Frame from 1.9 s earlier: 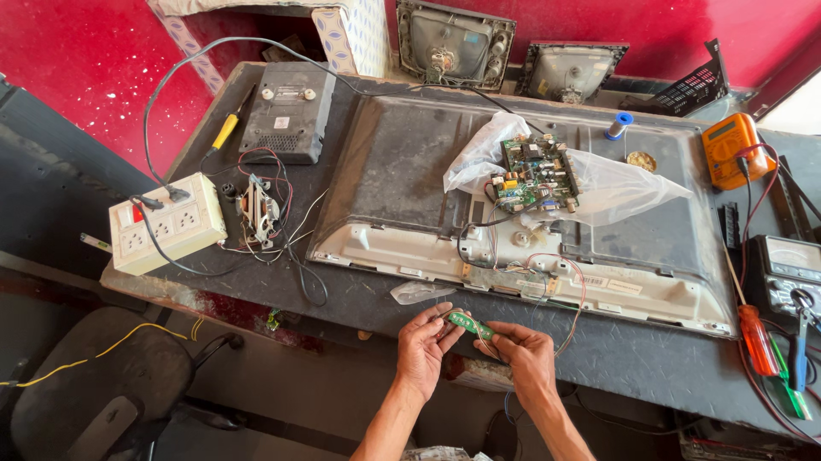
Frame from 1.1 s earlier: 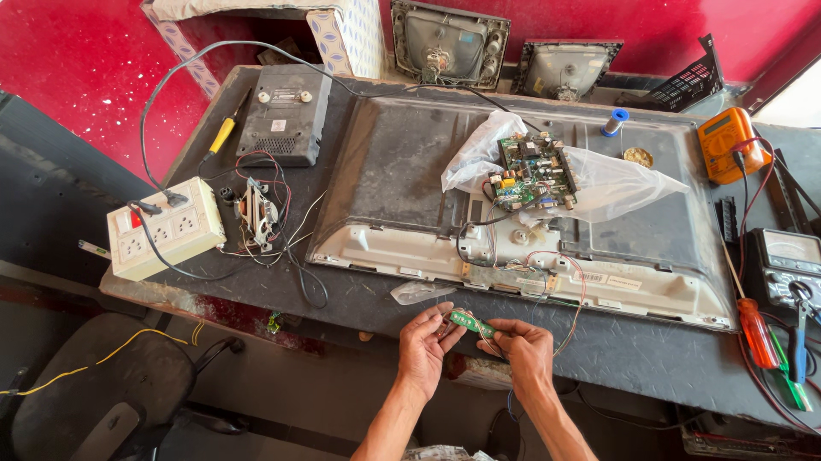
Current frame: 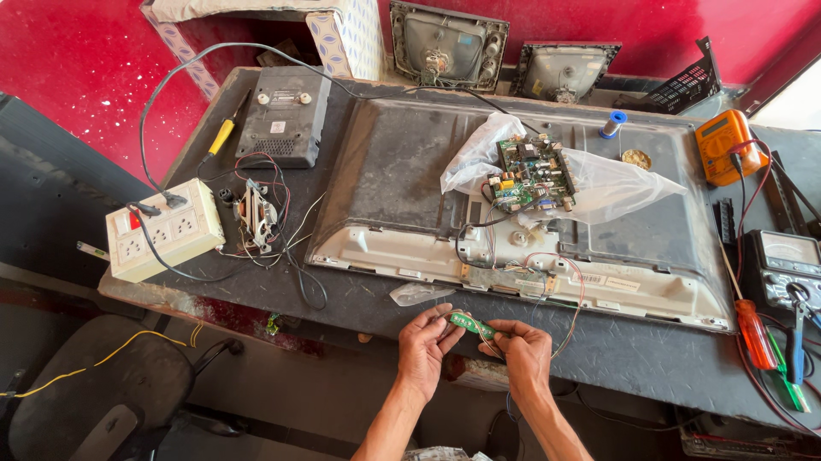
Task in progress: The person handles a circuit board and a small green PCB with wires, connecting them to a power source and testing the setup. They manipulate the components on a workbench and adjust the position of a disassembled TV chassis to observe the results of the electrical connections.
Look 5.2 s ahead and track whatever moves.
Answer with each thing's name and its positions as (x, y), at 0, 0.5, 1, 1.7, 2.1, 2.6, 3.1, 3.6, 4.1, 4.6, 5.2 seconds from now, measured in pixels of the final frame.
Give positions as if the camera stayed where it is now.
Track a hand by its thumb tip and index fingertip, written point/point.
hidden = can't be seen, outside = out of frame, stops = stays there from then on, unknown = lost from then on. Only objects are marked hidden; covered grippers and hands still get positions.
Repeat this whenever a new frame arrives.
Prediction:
small green button PCB strip with wires: (472, 325) (470, 325) (470, 332) (470, 333) (470, 325) (472, 328) (472, 324) (465, 320) (470, 324) (468, 344) hidden
left hand: (439, 319)/(449, 307) (441, 320)/(449, 310) (450, 324)/(452, 319) (449, 323)/(450, 320) (448, 318)/(450, 314) (449, 319)/(450, 316) (449, 314)/(452, 312) (446, 312)/(448, 308) (447, 316)/(449, 313) (444, 342)/(441, 321) (391, 327)/(387, 281)
right hand: (500, 335)/(490, 324) (499, 336)/(490, 325) (495, 338)/(486, 330) (493, 339)/(484, 332) (496, 331)/(487, 325) (498, 331)/(487, 326) (495, 326)/(486, 322) (492, 323)/(485, 317) (493, 329)/(486, 323) (495, 343)/(485, 331) (642, 360)/(646, 336)

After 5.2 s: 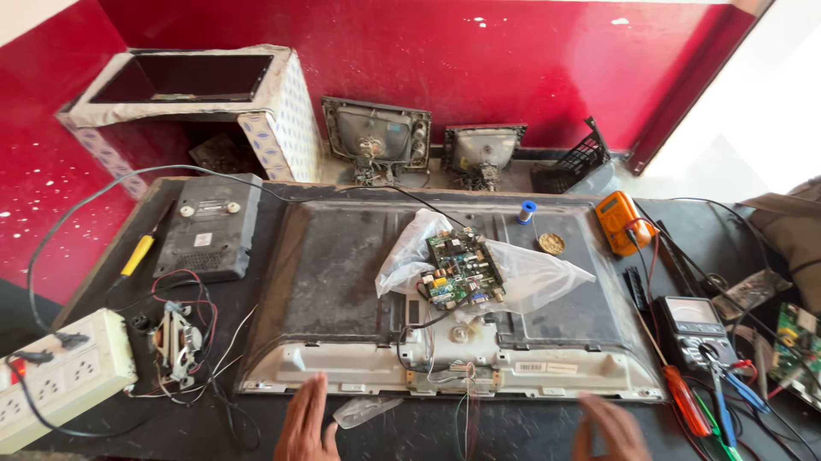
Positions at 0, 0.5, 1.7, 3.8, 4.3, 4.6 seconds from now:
blue solder wire spool: (527, 211) (527, 211) (528, 188) hidden hidden hidden
left hand: (334, 427)/(323, 378) (337, 429)/(320, 393) outside (333, 440)/(319, 391) (289, 396)/(300, 347) (275, 392)/(264, 334)
right hand: (583, 422)/(581, 397) (591, 304)/(602, 266) (519, 197)/(528, 178) (634, 350)/(653, 315) (546, 363)/(572, 309) (584, 408)/(632, 358)

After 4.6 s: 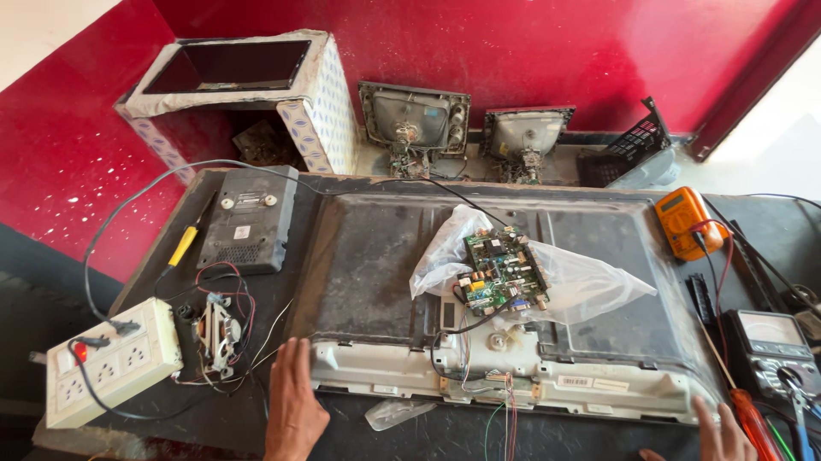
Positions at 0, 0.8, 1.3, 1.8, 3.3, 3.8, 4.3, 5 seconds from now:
disassembled flat TV chassis: (495, 307) (498, 315) (511, 312) (506, 325) (479, 295) (487, 290) (490, 298) (490, 299)
left hand: (310, 398)/(300, 341) (295, 390)/(269, 335) (289, 391)/(279, 318) (277, 413)/(276, 349) (274, 368)/(257, 359) (271, 386)/(251, 383) (266, 400)/(252, 396) (284, 401)/(260, 383)
right hand: (637, 441)/(699, 391) (653, 436)/(736, 384) (715, 378)/(770, 386) (746, 383)/(778, 416) unknown

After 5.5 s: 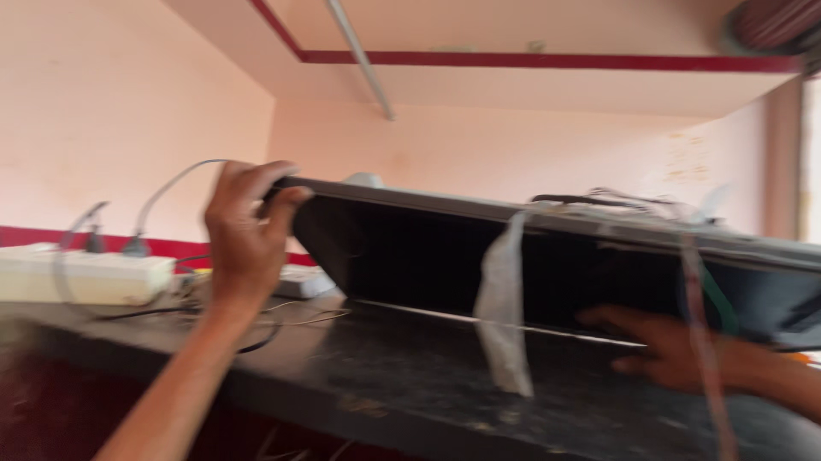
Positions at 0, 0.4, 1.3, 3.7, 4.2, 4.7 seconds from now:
left hand: (311, 186)/(293, 165) (305, 188)/(284, 169) (291, 200)/(264, 162) (279, 269)/(259, 235) (361, 326)/(350, 322) (336, 321)/(346, 314)
right hand: (618, 367)/(581, 317) (756, 333)/(753, 299) outside unknown

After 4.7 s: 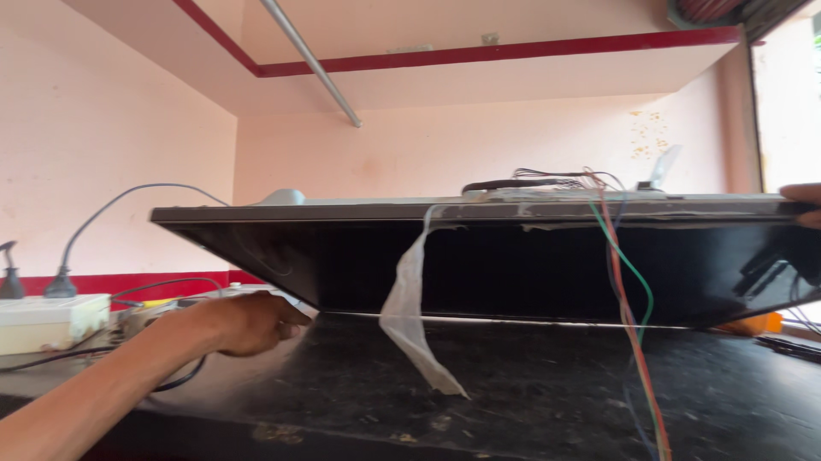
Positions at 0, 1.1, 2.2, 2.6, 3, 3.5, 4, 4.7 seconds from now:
disassembled flat TV chassis: (507, 250) hidden (517, 264) (510, 268) (511, 267) (515, 272) (519, 272) (523, 272)
left hand: (298, 334)/(310, 326) outside unknown

